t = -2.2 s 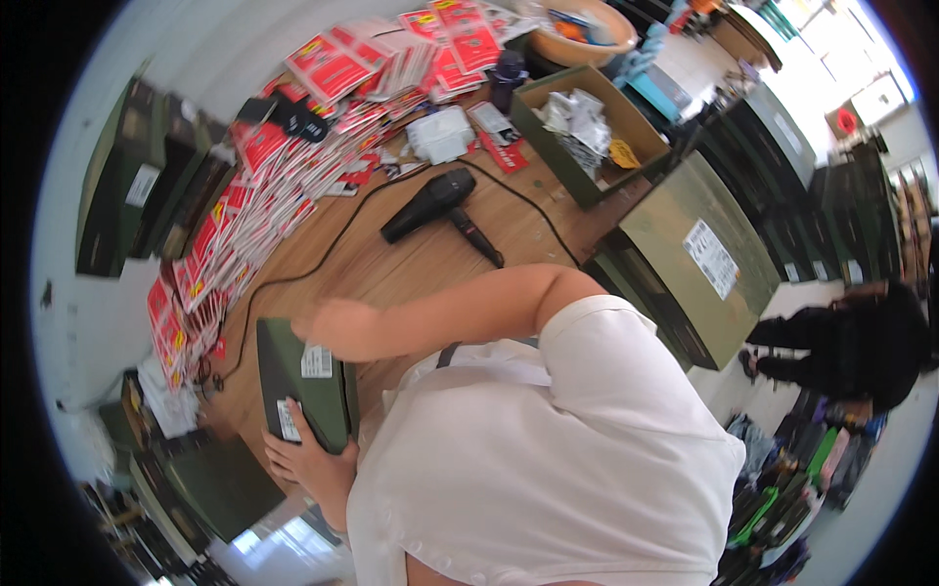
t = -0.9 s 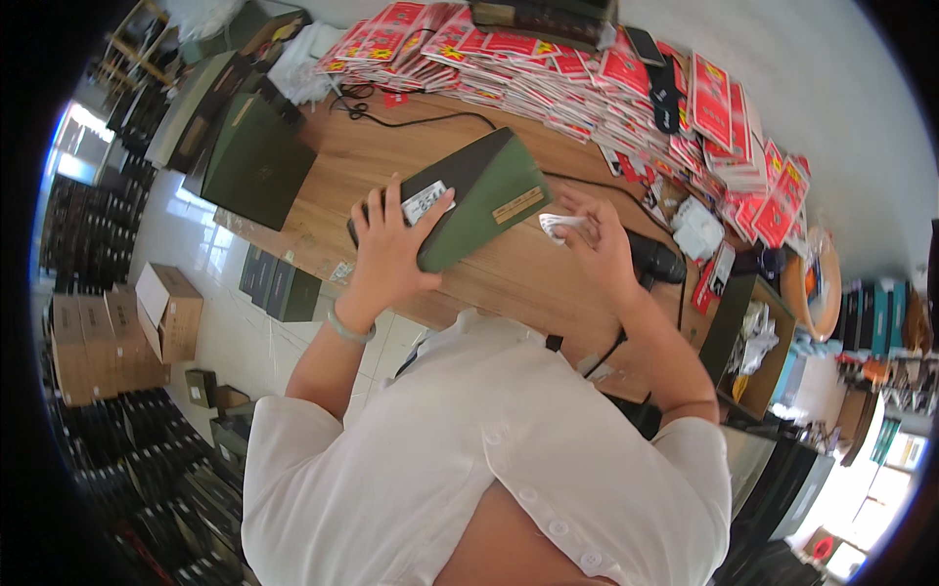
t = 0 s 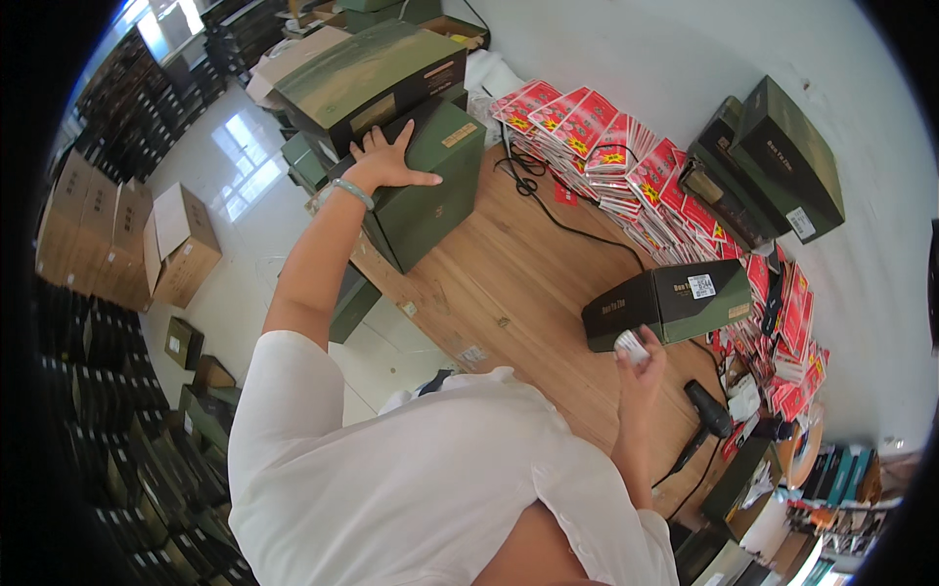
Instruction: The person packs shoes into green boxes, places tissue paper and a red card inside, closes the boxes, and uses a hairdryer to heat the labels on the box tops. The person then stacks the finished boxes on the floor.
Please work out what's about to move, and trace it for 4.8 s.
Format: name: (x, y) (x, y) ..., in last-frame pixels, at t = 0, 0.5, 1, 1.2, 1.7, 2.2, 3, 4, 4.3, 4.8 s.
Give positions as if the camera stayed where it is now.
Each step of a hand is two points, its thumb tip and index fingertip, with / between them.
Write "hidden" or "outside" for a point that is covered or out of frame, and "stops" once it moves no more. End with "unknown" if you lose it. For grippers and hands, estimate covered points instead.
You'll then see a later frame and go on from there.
small white barcode label: (631, 346) (554, 284) (552, 298) (549, 289) (548, 288) (552, 288) hidden hidden hidden (339, 581)
green shoebox: (418, 183) (452, 213) (491, 262) (490, 261) (490, 258) (495, 259) (481, 259) (479, 427) (419, 487) (306, 566)
left hand: (434, 186)/(408, 121) (432, 247)/(477, 178) (466, 301)/(528, 246) (467, 301)/(527, 252) (479, 309)/(538, 289) (488, 319)/(542, 295) (491, 268)/(498, 256) (431, 461)/(430, 435) (360, 518)/(386, 489) outside
right hand: (617, 352)/(640, 348) (537, 290)/(575, 280) (536, 300)/(574, 294) (538, 294)/(572, 282) (544, 295)/(570, 282) (545, 301)/(599, 274) (516, 240)/(562, 206) (553, 433)/(525, 431) (457, 489)/(450, 473) (292, 559)/(304, 549)

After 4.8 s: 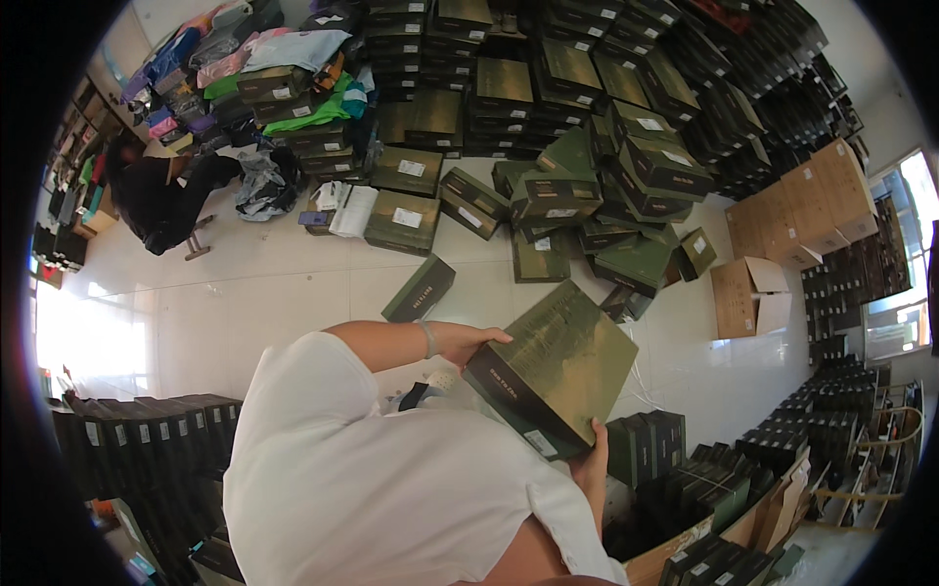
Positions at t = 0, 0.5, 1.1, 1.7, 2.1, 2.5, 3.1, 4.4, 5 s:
small white barcode label: (540, 442) (585, 297) (555, 123) hidden hidden hidden hidden hidden hidden
green shoebox: (553, 369) (562, 225) (532, 80) (512, 65) stops
left hand: (512, 338)/(513, 359) (514, 224)/(514, 242) (492, 85)/(492, 100) (486, 76)/(477, 78) (459, 148)/(456, 158) (490, 211)/(491, 211) (587, 307)/(583, 307) outside outside
right hand: (597, 422)/(579, 412) (616, 258)/(596, 262) (572, 97)/(563, 102) (560, 159)/(563, 165) (589, 229)/(587, 247) (588, 273)/(594, 285) (514, 508)/(501, 520) outside outside

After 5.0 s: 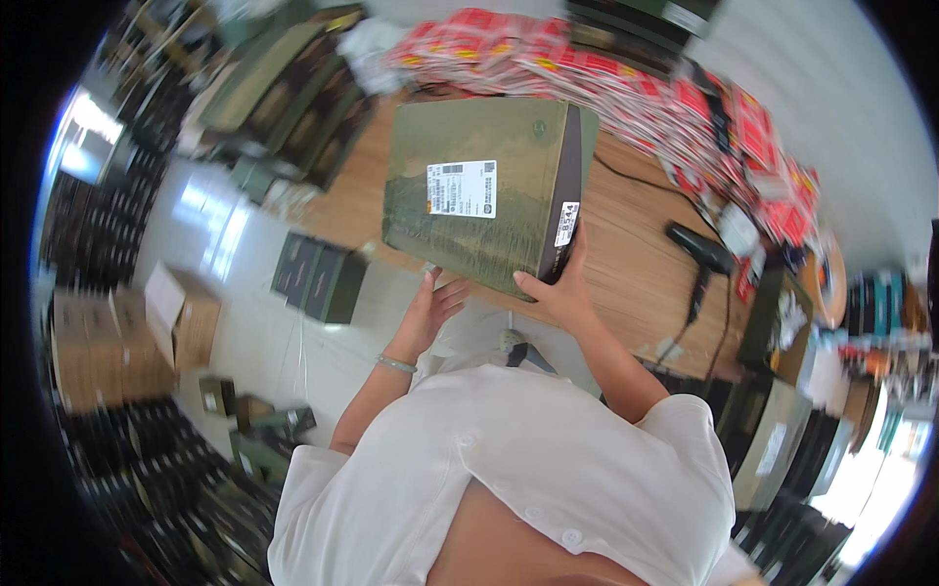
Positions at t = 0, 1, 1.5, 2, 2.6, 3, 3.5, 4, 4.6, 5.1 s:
green shoebox with shipping label: (487, 190) (244, 504) (211, 524) (231, 520) stops
left hand: (429, 274)/(450, 268) (359, 532)/(364, 517) (335, 539)/(338, 527) (334, 539)/(341, 527) (291, 501)/(297, 493) (299, 433)/(309, 426) (326, 346)/(332, 338) (320, 318)/(317, 316) (342, 300)/(326, 290) (356, 295)/(341, 283)
right hand: (520, 275)/(580, 223) (240, 500)/(251, 486) (212, 536)/(210, 504) (299, 413)/(298, 409) (418, 395)/(429, 388) (468, 385)/(482, 378) (480, 351)/(495, 341) (363, 206)/(378, 194) (370, 198)/(389, 190) (368, 198)/(387, 191)

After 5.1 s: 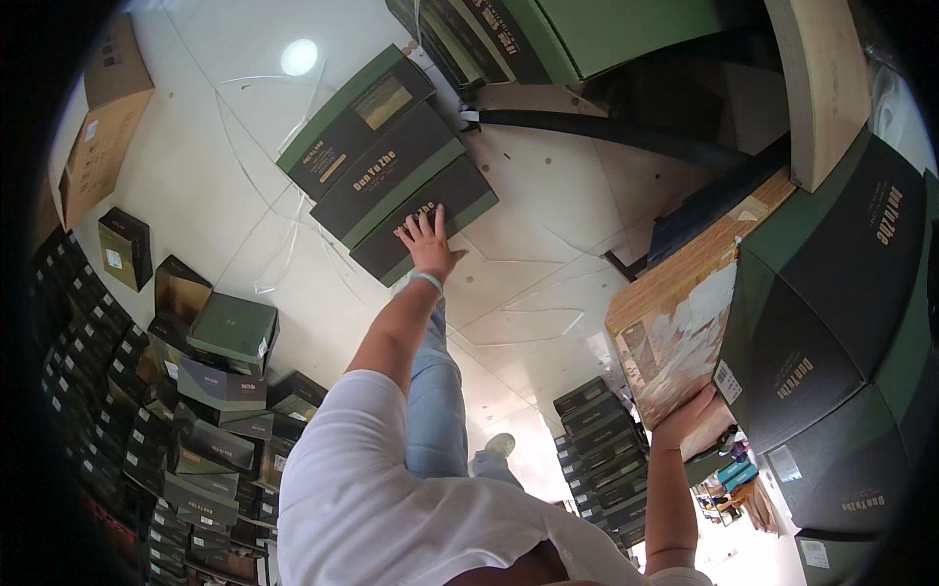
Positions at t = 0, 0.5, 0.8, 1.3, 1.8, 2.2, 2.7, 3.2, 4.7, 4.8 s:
empty green shoebox: (427, 223) (436, 228) (439, 232) (421, 235) (490, 376) (583, 512) (699, 430) (687, 335) (724, 317) (729, 314)
left hand: (464, 254)/(439, 209) (472, 250)/(460, 189) (475, 259)/(481, 201) (451, 246)/(452, 193) (492, 428)/(501, 406) (581, 549)/(630, 552) (664, 503)/(683, 508) (696, 357)/(684, 336) (699, 376)/(714, 344) (700, 374)/(714, 341)
right hand: (714, 386)/(723, 372) (714, 385)/(725, 372) (714, 384)/(724, 371) (711, 370)/(722, 359) (674, 384)/(679, 361) (667, 505)/(649, 483) (704, 458)/(701, 438) (682, 398)/(666, 384) (771, 371)/(788, 359) (772, 376)/(786, 362)

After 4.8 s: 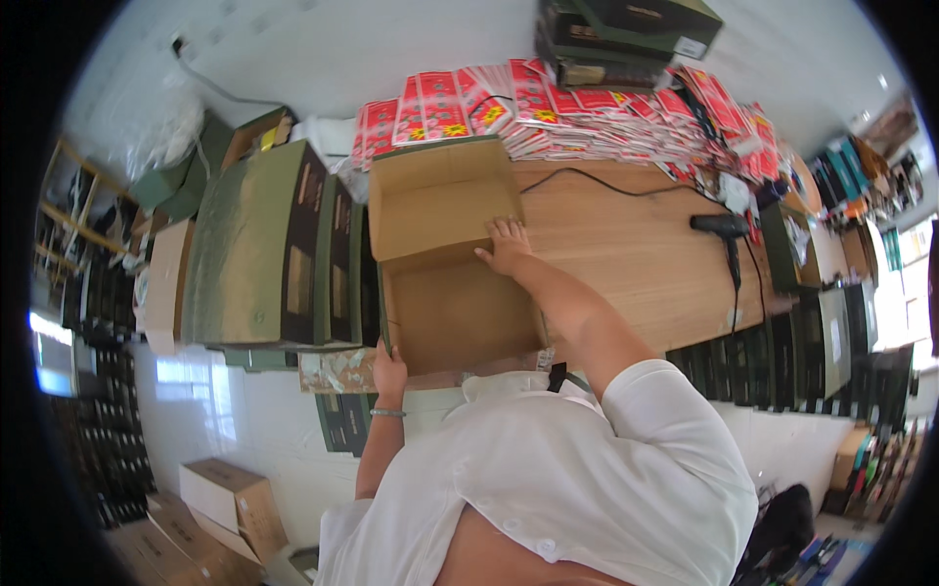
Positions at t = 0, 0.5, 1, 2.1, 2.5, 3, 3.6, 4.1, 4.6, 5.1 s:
empty green shoebox: (456, 278) (424, 270) (440, 259) (439, 271) stops
taped green shoebox with shipping label: (826, 337) (826, 337) (826, 343) (771, 302) (642, 273) (638, 254) (613, 235) (634, 250) (662, 214) (647, 221)
beige lace-up boot: hidden hidden hidden hidden hidden hidden hidden hidden (666, 260) (626, 275)
left hand: (395, 346)/(380, 335) (373, 338)/(352, 330) (564, 324)/(544, 294) (673, 350)/(665, 329) (634, 315)/(605, 314) (602, 262)/(582, 241) (562, 258)/(549, 256) (565, 249)/(579, 266) (577, 216)/(580, 218) (601, 303)/(602, 296)
right hand: (479, 251)/(491, 222) (620, 315)/(634, 304) (816, 391)/(808, 400) (761, 349)/(747, 342) (697, 317)/(704, 311) (684, 286)/(687, 298) (685, 252)/(671, 257) (707, 265)/(685, 278) (716, 220)/(714, 201) (621, 296)/(609, 262)

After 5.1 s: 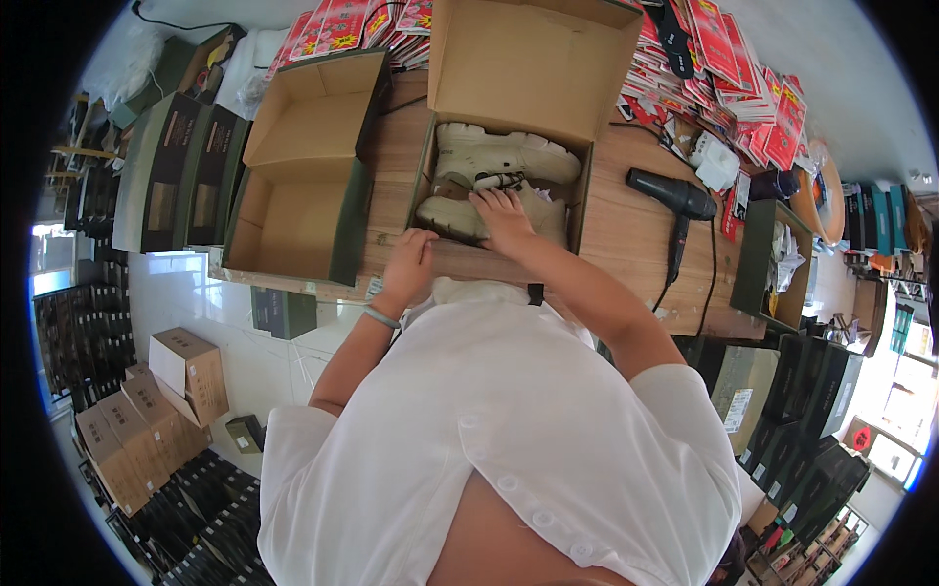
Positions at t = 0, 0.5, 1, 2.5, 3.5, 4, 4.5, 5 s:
empty green shoebox: (304, 183) (304, 183) (304, 183) (341, 174) (364, 170) (362, 162) stops
taped green shoebox with shipping label: (508, 158) (503, 158) (514, 157) (526, 140) (534, 144) stops
beige lace-up boot: (491, 218) (569, 165) (661, 229) (508, 216) stops
left hand: (428, 247)/(434, 239) (429, 243)/(433, 236) (469, 201)/(473, 186) (377, 277)/(374, 266) (268, 57)/(268, 62) (264, 91)/(262, 95) (251, 103)/(251, 105) (240, 84)/(237, 87)
right hand: (484, 241)/(476, 198) (564, 191)/(599, 161) (646, 255)/(697, 243) (445, 199)/(451, 171) (427, 221)/(434, 172) (425, 214)/(435, 176) stops

